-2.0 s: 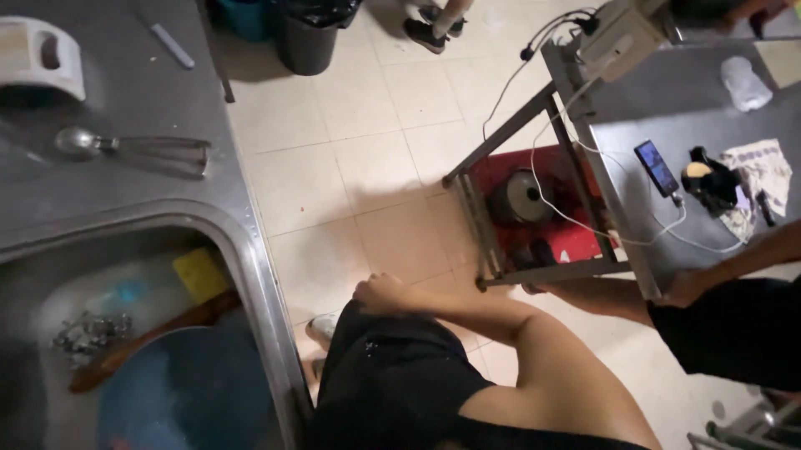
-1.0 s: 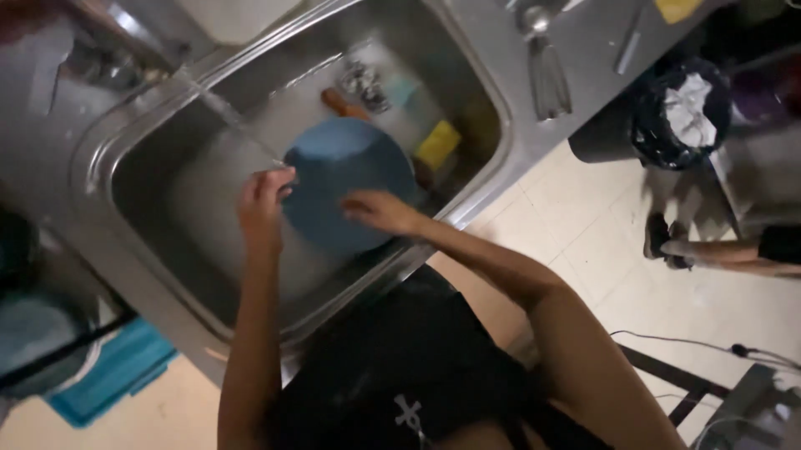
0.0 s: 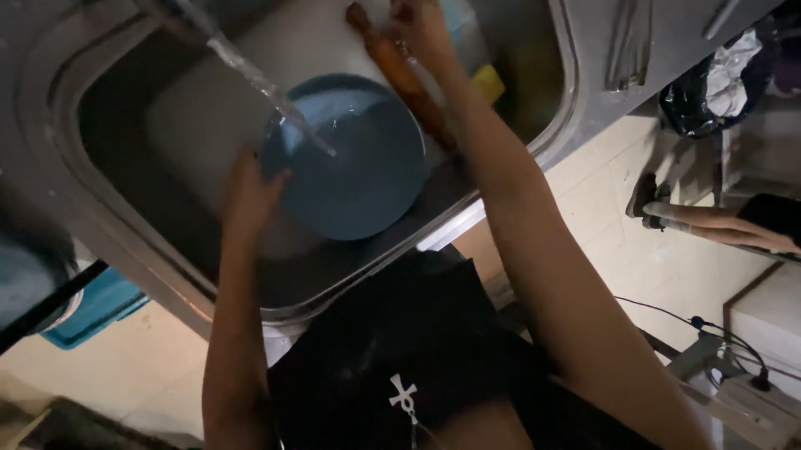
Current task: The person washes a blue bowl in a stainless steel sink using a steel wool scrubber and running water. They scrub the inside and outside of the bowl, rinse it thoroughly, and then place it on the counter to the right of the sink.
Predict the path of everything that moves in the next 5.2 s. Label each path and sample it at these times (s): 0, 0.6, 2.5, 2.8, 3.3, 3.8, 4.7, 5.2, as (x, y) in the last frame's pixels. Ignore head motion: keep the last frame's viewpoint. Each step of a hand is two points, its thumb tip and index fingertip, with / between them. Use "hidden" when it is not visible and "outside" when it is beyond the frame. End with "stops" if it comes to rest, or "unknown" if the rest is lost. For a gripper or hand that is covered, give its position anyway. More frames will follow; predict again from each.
blue plastic bowl: (344, 157) (355, 144) (355, 144) (361, 148) (358, 146) (357, 142) stops
steel wool scrubber: (400, 18) (323, 167) (327, 119) (357, 118) (352, 187) (370, 114) (363, 134) (321, 159)
left hand: (288, 171)/(270, 157) (311, 191)/(307, 172) (315, 202)/(290, 161) (314, 202)/(298, 166) (321, 203)/(285, 166) (317, 199)/(280, 159) (325, 191)/(286, 153) (313, 185)/(279, 149)
right hand: (392, 19)/(397, 17) (337, 188)/(319, 175) (329, 144)/(325, 134) (350, 135)/(350, 130) (345, 198)/(348, 188) (353, 136)/(361, 129) (354, 135)/(363, 136) (329, 149)/(327, 143)

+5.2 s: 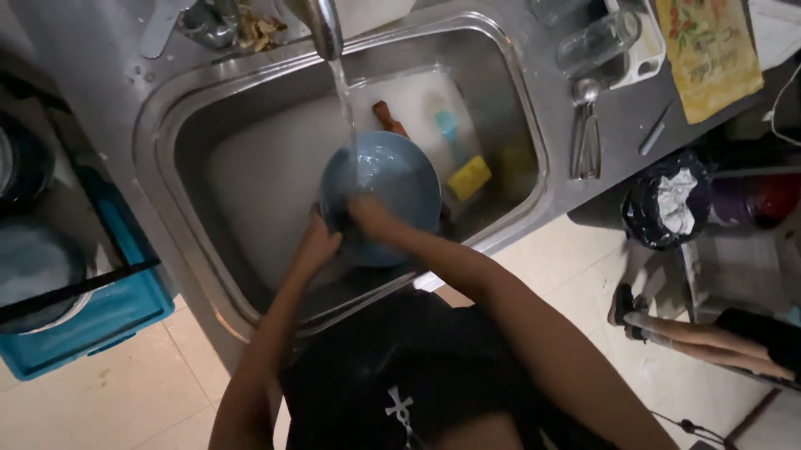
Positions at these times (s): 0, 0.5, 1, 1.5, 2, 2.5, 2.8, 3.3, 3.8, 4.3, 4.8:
blue plastic bowl: (380, 198) (381, 192) (377, 199) (379, 198) (375, 206) (352, 212) (355, 215) (363, 171) (345, 144) (368, 189) (361, 217)
steel wool scrubber: (349, 212) (371, 168) (345, 211) (392, 220) (385, 187) (329, 256) (409, 253) (448, 232) stops
left hand: (343, 229)/(319, 197) (345, 229)/(319, 198) (340, 220)/(330, 206) (339, 227)/(317, 197) (335, 237)/(313, 212) (306, 239)/(291, 219) (300, 237)/(286, 196) (295, 232)/(307, 176) (256, 196)/(248, 164) (300, 209)/(280, 172) (274, 194)/(291, 190)
right hand: (354, 209)/(353, 204) (362, 187)/(361, 183) (343, 219)/(338, 215) (372, 224)/(373, 213) (366, 200)/(370, 196) (322, 260)/(308, 252) (383, 245)/(391, 248) (405, 184)/(410, 166) (423, 141)/(427, 100) (436, 198)/(432, 162) (433, 194)/(423, 171)

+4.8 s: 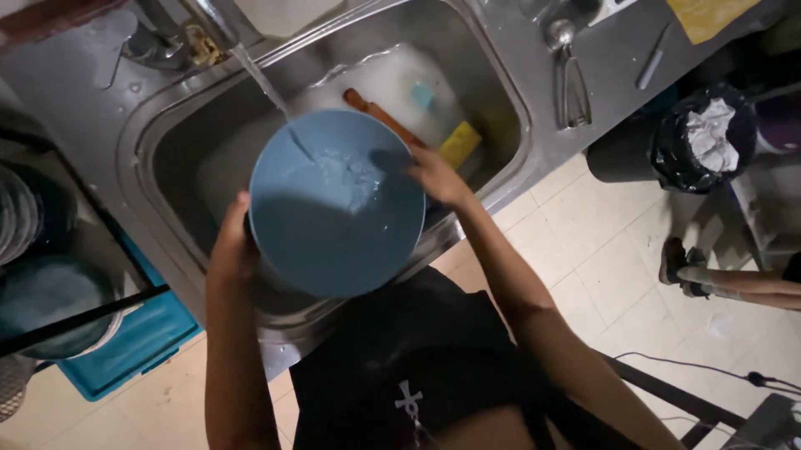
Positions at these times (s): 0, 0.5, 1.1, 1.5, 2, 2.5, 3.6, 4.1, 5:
blue plastic bowl: (337, 202) (351, 153) (305, 216) (227, 209) (204, 277) (263, 297) (260, 270) (268, 272) (259, 277)
steel wool scrubber: (412, 201) (412, 201) (412, 201) (397, 200) (383, 199) (336, 180) (265, 278) (261, 248) (330, 234)
left hand: (249, 193)/(267, 187) (335, 224)/(310, 143) (288, 238)/(250, 169) (271, 256)/(232, 219) (154, 337)/(98, 315) (167, 337)/(163, 299) (193, 245)/(212, 196) (211, 247)/(222, 197) (208, 247)/(219, 198)
right hand: (404, 169)/(392, 149) (403, 131)/(386, 110) (327, 169)/(323, 135) (394, 205)/(397, 201) (389, 209)/(382, 209) (333, 167)/(325, 139) (268, 288)/(273, 284) (258, 267)/(276, 263) (327, 239)/(339, 238)

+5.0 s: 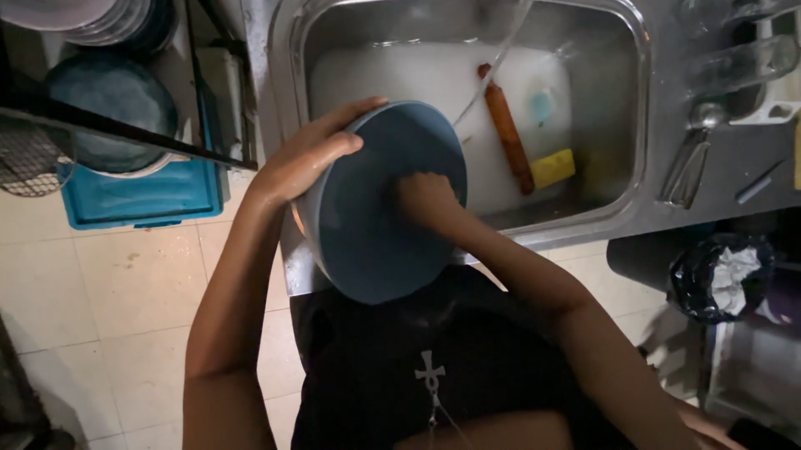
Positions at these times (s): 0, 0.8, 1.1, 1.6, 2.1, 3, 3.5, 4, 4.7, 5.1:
blue plastic bowl: (382, 201) (352, 222) (352, 224) (352, 223) (355, 218) (354, 211) (318, 215) (279, 219) (436, 161) (457, 162)
steel wool scrubber: (403, 196) (325, 189) (350, 188) (358, 191) (362, 211) (364, 202) (434, 178) outside outside outside
left hand: (361, 148)/(383, 108) (343, 137)/(369, 113) (344, 143)/(371, 117) (344, 139)/(371, 114) (348, 130)/(374, 108) (362, 125)/(384, 106) (238, 151)/(258, 133) (187, 195)/(195, 161) (386, 113)/(370, 103) (388, 124)/(377, 122)
right hand: (400, 199)/(410, 204) (323, 217)/(318, 205) (342, 205)/(343, 196) (357, 194)/(359, 191) (360, 219)/(367, 222) (364, 210)/(372, 216) (436, 146)/(427, 143) outside (509, 171)/(508, 149) (530, 190)/(522, 184)

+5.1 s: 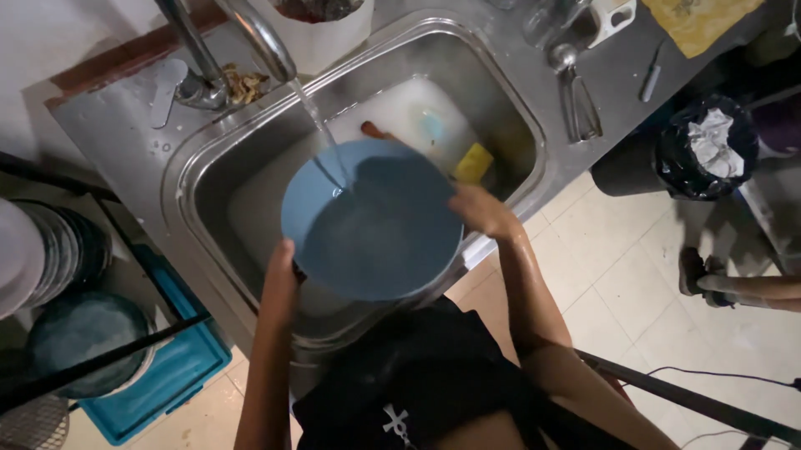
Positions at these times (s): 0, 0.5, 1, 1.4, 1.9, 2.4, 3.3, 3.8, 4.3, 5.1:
blue plastic bowl: (372, 220) (337, 239) (411, 226) (398, 174) (382, 164) (347, 211) (467, 162) (674, 20) outside outside
left hand: (289, 231)/(290, 226) (247, 268)/(234, 221) (347, 281)/(331, 263) (356, 220)/(353, 221) (323, 200)/(348, 200) (309, 218)/(305, 209) (370, 174)/(368, 165) (326, 199)/(335, 196) (362, 214)/(351, 201) (351, 238)/(349, 240)
right hand: (446, 205)/(442, 201) (424, 231)/(415, 229) (482, 189)/(484, 191) (479, 183)/(479, 148) (462, 200)/(470, 152) (421, 205)/(416, 168) (566, 175)/(552, 168) (740, 67)/(732, 49) (648, 16)/(659, 19) (504, 177)/(499, 166)

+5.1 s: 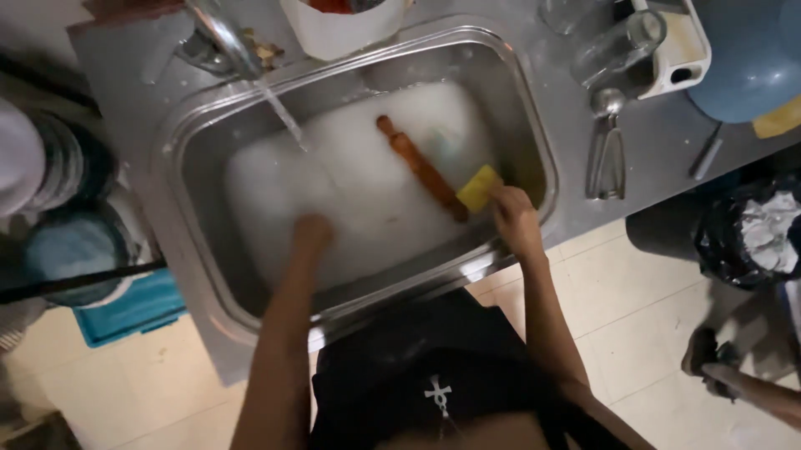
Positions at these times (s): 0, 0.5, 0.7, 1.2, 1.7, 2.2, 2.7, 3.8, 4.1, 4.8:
left hand: (329, 222)/(328, 223) (319, 207)/(318, 215) (320, 217)/(317, 220) (320, 208)/(321, 216) (322, 204)/(323, 212) (331, 220)/(328, 216) (325, 223)/(325, 219) (307, 189)/(306, 191) (314, 205)/(314, 212) (324, 207)/(325, 214)
right hand: (493, 206)/(490, 193) (510, 201)/(506, 196) (510, 204)/(507, 199) (507, 203)/(501, 197) stops

